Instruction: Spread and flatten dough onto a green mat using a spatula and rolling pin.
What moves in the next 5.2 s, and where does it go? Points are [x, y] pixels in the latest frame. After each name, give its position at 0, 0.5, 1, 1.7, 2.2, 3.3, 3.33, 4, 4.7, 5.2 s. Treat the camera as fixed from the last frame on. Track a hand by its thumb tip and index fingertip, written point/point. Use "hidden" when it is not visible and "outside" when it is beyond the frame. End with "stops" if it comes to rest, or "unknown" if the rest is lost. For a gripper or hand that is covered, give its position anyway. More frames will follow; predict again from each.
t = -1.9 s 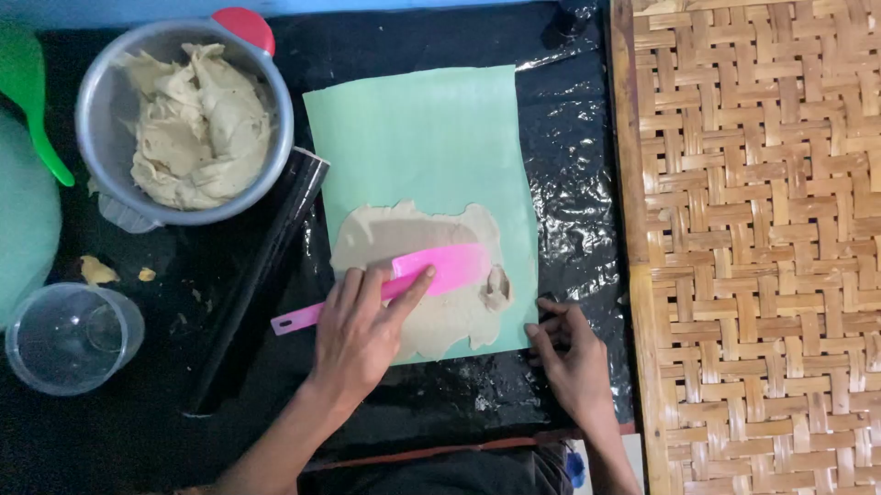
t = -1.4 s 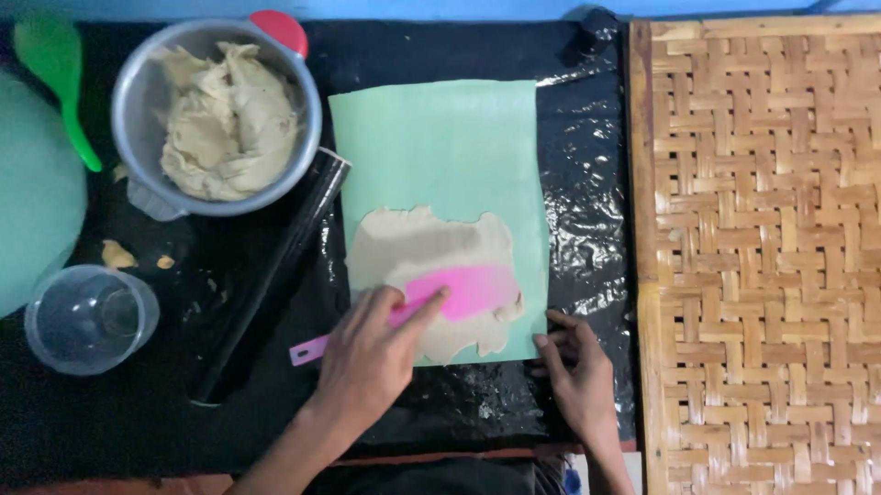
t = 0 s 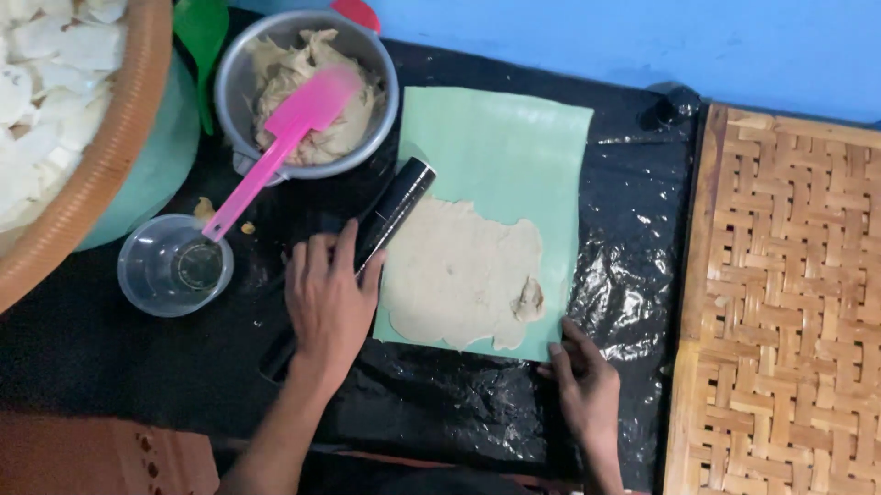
black rolling pin: [351, 269] [432, 308] [476, 309] [486, 244] [477, 285] [471, 347] [474, 345] [482, 294] [484, 305] [492, 249]
left hand: [380, 251]/[356, 222] [427, 329]/[409, 288] [476, 326]/[479, 277] [515, 207]/[491, 155] [494, 313]/[493, 269] [471, 361]/[482, 328] [474, 360]/[483, 326] [506, 273]/[489, 221] [500, 309]/[481, 257] [521, 196]/[499, 145]
right hand: [555, 348]/[565, 320] [549, 348]/[556, 323] [553, 316]/[570, 278] [582, 183]/[611, 161] [578, 252]/[579, 246] [548, 388]/[566, 348] [548, 383]/[568, 342] [557, 267]/[576, 233] [544, 306]/[568, 268] [557, 191]/[579, 159]

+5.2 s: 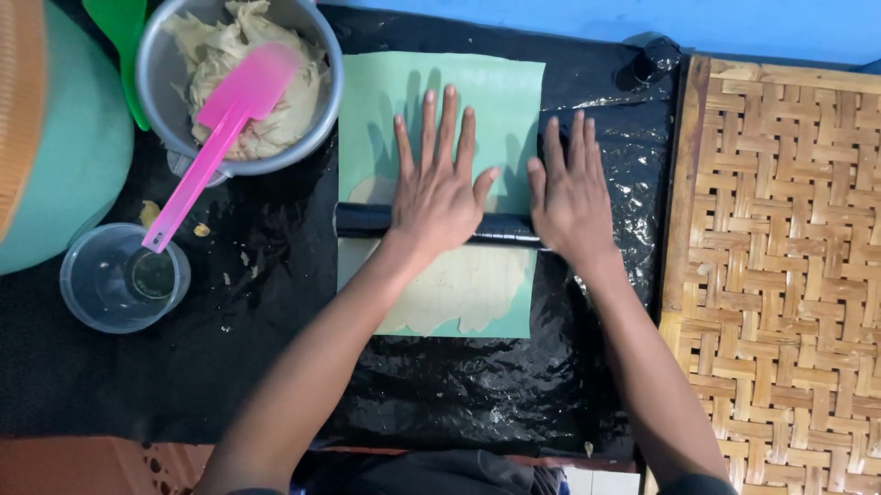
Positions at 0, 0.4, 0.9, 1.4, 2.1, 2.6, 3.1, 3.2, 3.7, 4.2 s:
black rolling pin: [468, 227] [461, 275] [458, 257] [463, 189] [469, 179] [455, 308] [459, 278] [457, 295] [466, 246] [463, 294]
left hand: [494, 169]/[467, 111] [485, 276]/[467, 226] [485, 252]/[457, 200] [493, 103]/[454, 46] [461, 199]/[459, 156] [462, 327]/[463, 282] [481, 272]/[458, 214] [479, 310]/[453, 254] [489, 211]/[471, 154] [471, 319]/[464, 279]
right hand: [533, 160]/[556, 122] [530, 242]/[555, 202] [526, 245]/[548, 202] [541, 98]/[580, 59] [560, 277]/[573, 265] [530, 318]/[543, 278] [530, 266]/[554, 223] [522, 300]/[550, 254] [534, 201]/[559, 157] [528, 302]/[563, 257]

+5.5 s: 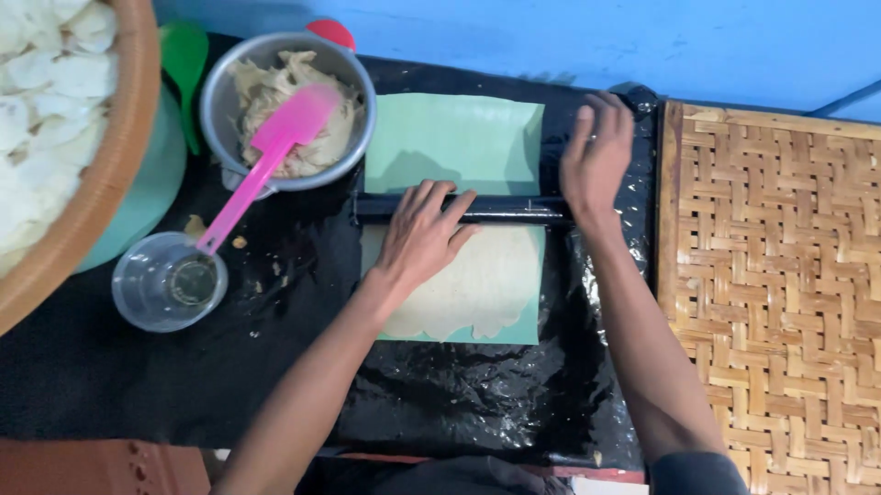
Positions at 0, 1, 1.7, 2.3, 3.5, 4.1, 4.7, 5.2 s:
pink spatula: [273, 157] [273, 157] [278, 165] [280, 175] [277, 147] [284, 172] stops
black rolling pin: [475, 209] [362, 238] [349, 245] stops
green mat: [452, 223] [463, 232] [485, 298] stops
left hand: [474, 225]/[467, 195] [374, 254]/[336, 228] [289, 203]/[239, 173] [252, 185]/[235, 172] [316, 127]/[280, 139] [310, 144]/[285, 159] [289, 148]/[275, 175] [286, 146]/[269, 180]
right hand: [588, 109]/[591, 100] [559, 344]/[554, 327] [557, 308]/[561, 287] [350, 144]/[369, 111] [337, 158]/[357, 133] [335, 164]/[354, 138] [336, 165]/[352, 133] [371, 179]/[384, 144]

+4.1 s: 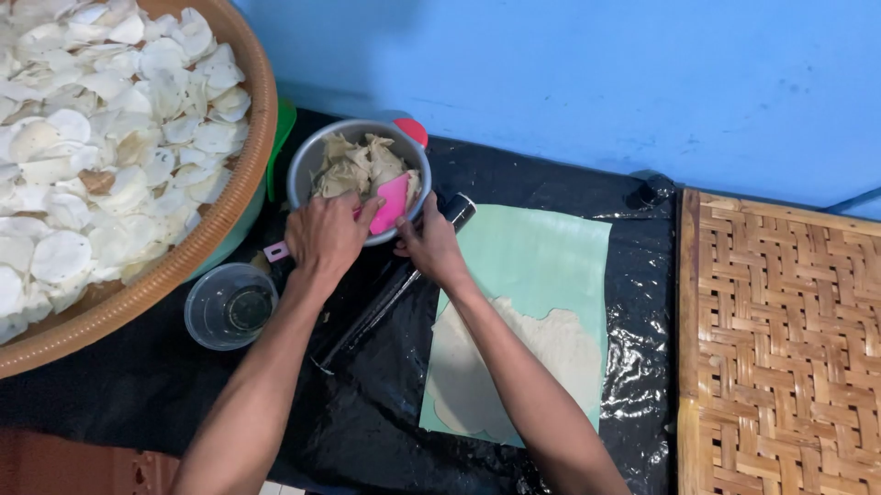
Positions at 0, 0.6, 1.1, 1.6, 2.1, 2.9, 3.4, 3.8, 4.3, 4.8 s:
pink spatula: [351, 223] [350, 222] [347, 223] [402, 262] [516, 335] [512, 346] [507, 365] [357, 217] [363, 221] [363, 221]
black rolling pin: [394, 283] [394, 283] [394, 283] [394, 283] [394, 283] [394, 283] [394, 283] [394, 283] [403, 287] [519, 338]
green mat: [520, 325] [520, 325] [520, 325] [532, 325] [522, 322] [524, 326] [516, 333] [514, 336] [507, 334] [502, 333]
small lump of dough: [412, 186] [412, 184] [411, 185] [469, 210] [575, 324] [566, 319] [562, 326] [562, 326] [562, 326] hidden
left hand: [381, 199]/[357, 210] [365, 201]/[347, 222] [361, 199]/[340, 227] [403, 247]/[398, 270] [508, 349]/[515, 330] [493, 369]/[545, 334] [485, 389]/[526, 349] [361, 237]/[361, 203] [408, 310]/[385, 277] [496, 356]/[505, 319]
right hand: [396, 218]/[414, 199] [397, 219]/[413, 195] [424, 233]/[438, 206] [617, 236]/[639, 226] [593, 264]/[606, 267] [592, 270]/[605, 273] [590, 272]/[605, 274] [594, 266]/[610, 275] [593, 269]/[606, 279] [644, 304]/[645, 295]

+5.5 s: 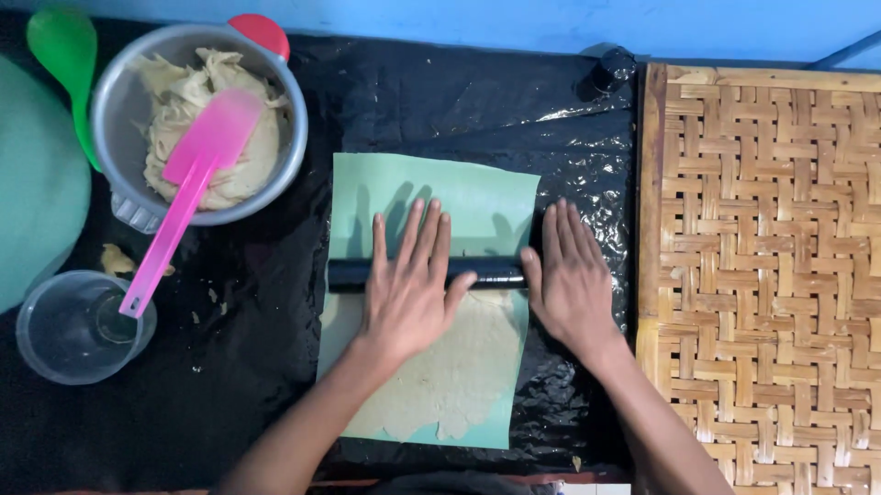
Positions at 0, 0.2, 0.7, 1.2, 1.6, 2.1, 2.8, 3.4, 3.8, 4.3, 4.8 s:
black rolling pin: [463, 274] [462, 245] [466, 252] [471, 310] [471, 321] [470, 293] [467, 322] [466, 290] [468, 304] [473, 242] [475, 229]
left hand: [470, 272]/[441, 215] [474, 219]/[445, 163] [463, 274]/[462, 232] [449, 327]/[469, 282] [446, 337]/[464, 308] [484, 301]/[461, 241] [461, 356]/[457, 305] [486, 289]/[465, 230] [456, 322]/[449, 278] [480, 195]/[452, 134] [465, 250]/[457, 198]
right hand: [530, 248]/[556, 207] [528, 188]/[570, 148] [555, 214]/[564, 199] [534, 303]/[562, 260] [526, 342]/[560, 299] [528, 276]/[548, 237] [520, 344]/[555, 297] [523, 275]/[552, 227] [517, 318]/[545, 275] [528, 184]/[561, 141] [556, 157]/[554, 140]

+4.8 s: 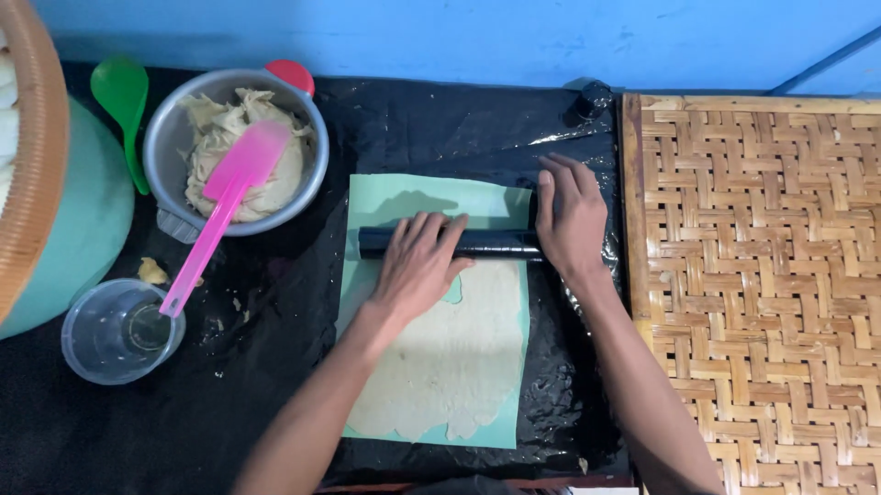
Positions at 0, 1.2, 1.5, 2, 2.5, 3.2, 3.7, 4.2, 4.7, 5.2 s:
pink spatula: [227, 205] [227, 205] [227, 205] [227, 205] [227, 205] [227, 205] [227, 205] [227, 205] [230, 203] [212, 192]
black rolling pin: [478, 243] [473, 212] [475, 202] [470, 248] [465, 272] [467, 295] [461, 355] [295, 315] [265, 334] [265, 334]
green mat: [435, 309] [435, 309] [435, 309] [435, 309] [435, 309] [435, 309] [435, 309] [444, 307] [476, 290] [476, 290]
flattened sheet of dough: [434, 355] [434, 356] [437, 356] [430, 361] [427, 347] [425, 337] [436, 387] stops
left hand: [469, 263]/[460, 216] [484, 190]/[460, 153] [474, 222]/[460, 178] [478, 222]/[445, 171] [475, 287]/[449, 234] [475, 307]/[459, 252] [435, 371]/[451, 347] [319, 326]/[282, 317] [248, 237]/[216, 218] [202, 191]/[193, 160]
right hand: [548, 174]/[545, 160] [536, 145]/[555, 126] [580, 130]/[570, 128] [525, 216]/[554, 178] [526, 293]/[556, 249] [526, 306]/[561, 262] [561, 259]/[569, 241] [544, 212]/[546, 206] [484, 175]/[499, 140] [326, 148]/[333, 142]

